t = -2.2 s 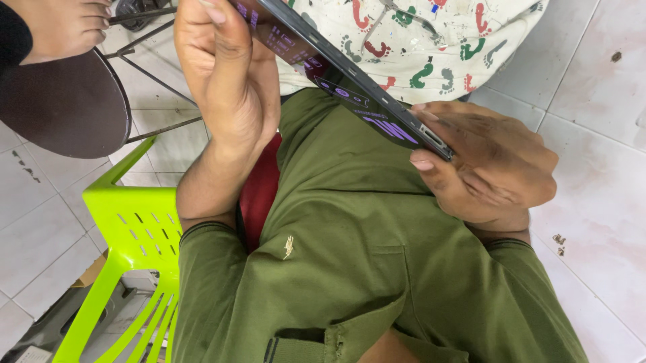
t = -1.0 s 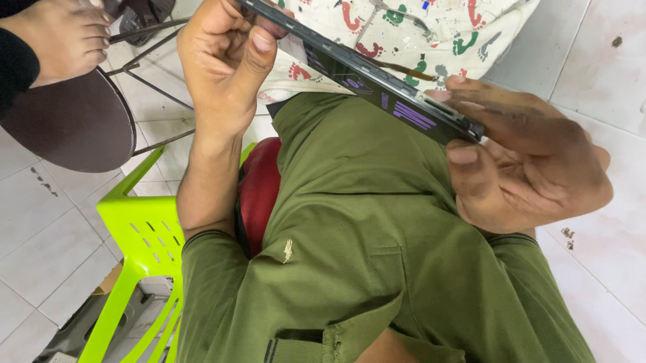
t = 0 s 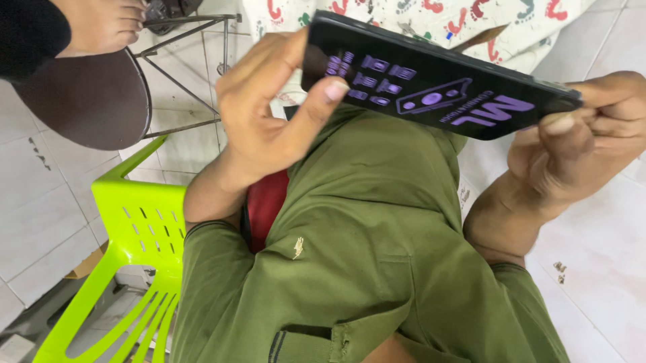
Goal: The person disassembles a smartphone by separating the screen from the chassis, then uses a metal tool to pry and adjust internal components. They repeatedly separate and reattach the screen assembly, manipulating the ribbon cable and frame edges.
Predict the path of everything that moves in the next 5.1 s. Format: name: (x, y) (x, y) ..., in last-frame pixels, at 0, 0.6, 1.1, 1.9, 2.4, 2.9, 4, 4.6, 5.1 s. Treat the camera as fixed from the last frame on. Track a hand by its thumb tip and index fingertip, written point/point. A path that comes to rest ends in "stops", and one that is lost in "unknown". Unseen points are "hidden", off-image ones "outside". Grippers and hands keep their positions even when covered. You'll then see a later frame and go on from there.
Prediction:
phone screen with blue back and ribbon cable: (432, 93) (462, 114) (427, 150) (441, 170) (423, 167) (416, 149) (406, 164) (413, 173) (410, 172)
phone chassis with grey metal plate: (444, 54) (466, 88) (428, 143) (431, 145) (422, 136) (419, 143) (415, 130) (413, 167) (409, 165)
left hand: (339, 79)/(325, 31) (384, 128)/(375, 71) (418, 151)/(422, 115) (395, 142)/(402, 125) (392, 136)/(402, 118) (417, 157)/(415, 127) (408, 137)/(411, 123) (422, 187)/(422, 157) (410, 179)/(416, 157)
right hand: (564, 109)/(574, 99) (572, 107)/(582, 93) (429, 151)/(453, 132) (425, 188)/(468, 140) (462, 177)/(471, 153) (442, 150)/(457, 138) (456, 139)/(450, 119) (438, 176)/(448, 160) (449, 176)/(444, 153)

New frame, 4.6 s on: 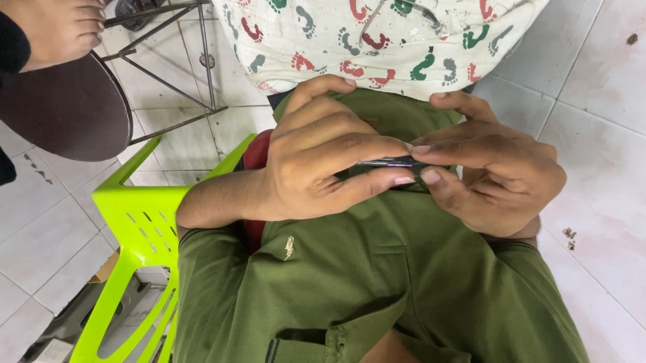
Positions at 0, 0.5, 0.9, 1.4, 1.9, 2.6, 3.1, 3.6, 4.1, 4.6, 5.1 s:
phone screen with blue back and ribbon cable: (394, 167) (392, 165) (387, 180) (379, 176) (376, 179) (386, 139) (386, 149) (392, 160) (393, 149) (395, 154) (404, 208)
phone chassis with grey metal plate: (394, 160) (390, 158) (385, 174) (379, 169) (376, 173) (389, 88) (394, 125) (402, 126) (406, 109) (403, 120) (394, 131)
left hand: (405, 182)/(400, 150) (392, 174)/(395, 150) (402, 184)/(396, 163) (400, 181)/(392, 159) (410, 185)/(397, 160) (373, 113)/(400, 87) (413, 145)/(410, 120) (368, 137)/(411, 126) (362, 104)/(412, 103) (371, 113)/(413, 103) (358, 79)/(401, 85)
right hand: (423, 166)/(432, 148) (434, 166)/(428, 140) (431, 173)/(431, 151) (434, 172)/(427, 152) (422, 170)/(424, 152) (438, 95)/(447, 85) (440, 130)/(449, 109) (440, 145)/(452, 124) (415, 131)/(438, 118) (414, 137)/(431, 123) (422, 236)/(443, 207)

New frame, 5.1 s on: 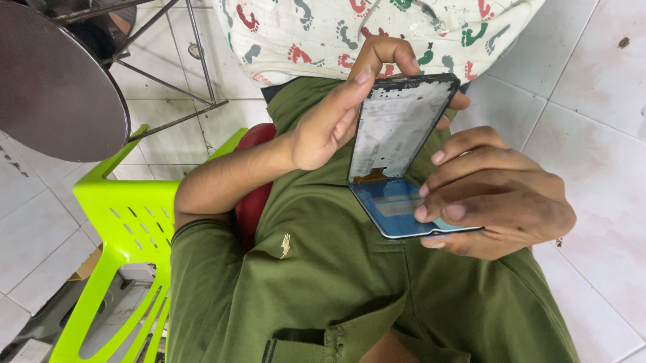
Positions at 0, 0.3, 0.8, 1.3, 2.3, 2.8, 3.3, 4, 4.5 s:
phone screen with blue back and ribbon cable: (406, 207) (406, 202) (454, 235) (503, 266) (569, 206) (529, 92) (469, 106) (475, 101) (474, 80)
phone chassis with grey metal plate: (398, 127) (396, 125) (387, 118) (378, 111) (328, 67) (323, 82) (322, 86) (316, 77) (310, 60)
left hand: (363, 71)/(406, 80) (355, 69)/(401, 77) (313, 47)/(385, 41) (293, 55)/(379, 55) (249, 29)/(340, 22) (232, 20)/(331, 35) (232, 26)/(337, 31) (226, 28)/(333, 37) (221, 8)/(318, 18)
right hand: (423, 235)/(446, 207) (435, 223)/(441, 195) (474, 245)/(504, 212) (549, 260)/(565, 235) (599, 182)/(597, 196) (627, 76)/(521, 18) (539, 94)/(447, 67) (443, 148)/(435, 86) (466, 106)/(461, 50)

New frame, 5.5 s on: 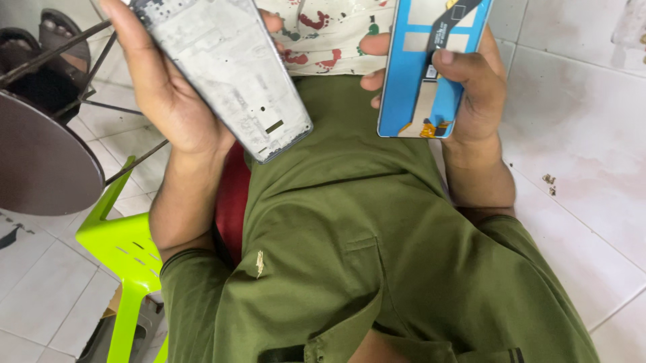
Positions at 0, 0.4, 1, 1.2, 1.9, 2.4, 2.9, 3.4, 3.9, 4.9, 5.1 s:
phone screen with blue back and ribbon cable: (432, 45) (433, 43) (463, 76) (462, 88) (442, 81) (429, 84) (426, 82) (425, 75) (444, 76) (317, 88) (296, 98)
phone chassis with grey metal plate: (224, 66) (223, 62) (228, 62) (231, 64) (238, 68) (251, 85) (258, 93) (260, 95) (264, 121) (249, 96) (256, 89)
left hand: (114, 35)/(220, 14) (105, 29)/outside (107, 19)/outside (112, 13)/outside (126, 9)/outside (150, 23)/(238, 6) (167, 36)/(260, 23) (160, 41)/(259, 25) (144, 77)/(245, 13) (240, 161)/(233, 31) (255, 179)/(233, 50)
right hand: (447, 58)/(412, 12) (444, 48)/outside (435, 123)/(397, 80) (435, 133)/(397, 90) (427, 123)/(393, 73) (414, 127)/(378, 69) (414, 123)/(381, 62) (417, 123)/(381, 62) (473, 115)/(400, 70) (310, 153)/(329, 49) (310, 171)/(310, 82)

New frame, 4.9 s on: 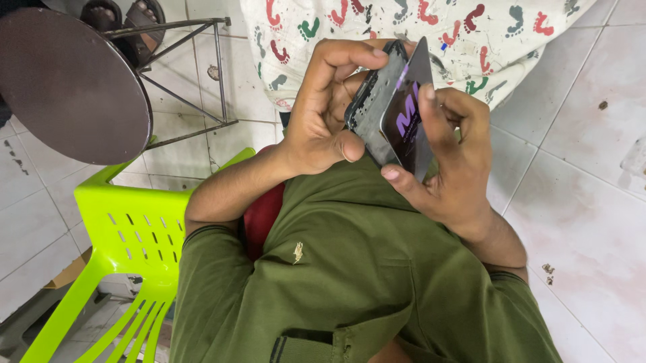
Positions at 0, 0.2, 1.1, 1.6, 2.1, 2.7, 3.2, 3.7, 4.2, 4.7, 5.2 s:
phone screen with blue back and ribbon cable: (412, 119) (401, 122) (422, 126) (424, 131) (416, 119) (377, 103) (375, 111) (391, 83) (404, 89) (451, 147) (424, 163)
phone chassis with grey metal plate: (373, 109) (371, 106) (407, 110) (414, 112) (407, 85) (399, 79) (393, 91) (412, 108) (432, 125) (451, 142) (421, 149)
left hand: (351, 156)/(375, 59) (353, 174)/(374, 72) (382, 155)/(389, 98) (375, 137)/(389, 105) (357, 107)/(374, 83) (285, 42)/(313, 21) (282, 59)/(303, 32) (312, 43)/(316, 27) (332, 51)/outside (413, 148)/(419, 114) (397, 157)/(397, 136)
right hand: (384, 169)/(435, 94) (377, 185)/(412, 113) (386, 160)/(427, 120) (389, 157)/(425, 131) (375, 161)/(420, 122) (461, 181)/(472, 144) (466, 176)/(476, 151) (493, 123)/(493, 115) (506, 132)/(510, 115) (443, 148)/(504, 119) (450, 177)/(464, 165)

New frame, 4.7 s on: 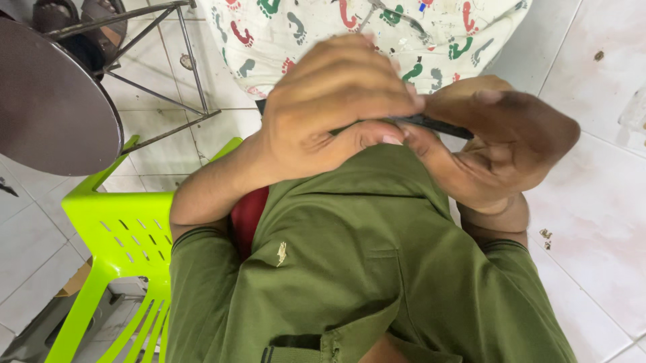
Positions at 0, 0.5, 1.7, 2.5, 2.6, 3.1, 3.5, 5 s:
phone screen with blue back and ribbon cable: (429, 127) (400, 149) (408, 161) (402, 142) (397, 143) (427, 149) (410, 138) (337, 92)
phone chassis with grey metal plate: (429, 122) (395, 133) (408, 148) (403, 135) (399, 136) (416, 135) (409, 130) (350, 68)
left hand: (388, 131)/(389, 93) (366, 147)/(364, 123) (397, 166)/(397, 137) (385, 155)/(382, 124) (386, 157)/(382, 127) (385, 161)/(389, 133) (372, 143)/(373, 121) (218, 25)/(238, 35)
right hand: (423, 128)/(486, 90) (432, 161)/(447, 145) (428, 173)/(511, 154) (411, 148)/(442, 123) (412, 148)/(435, 127) (456, 150)/(486, 130) (439, 151)/(470, 121) (440, 151)/(447, 113)

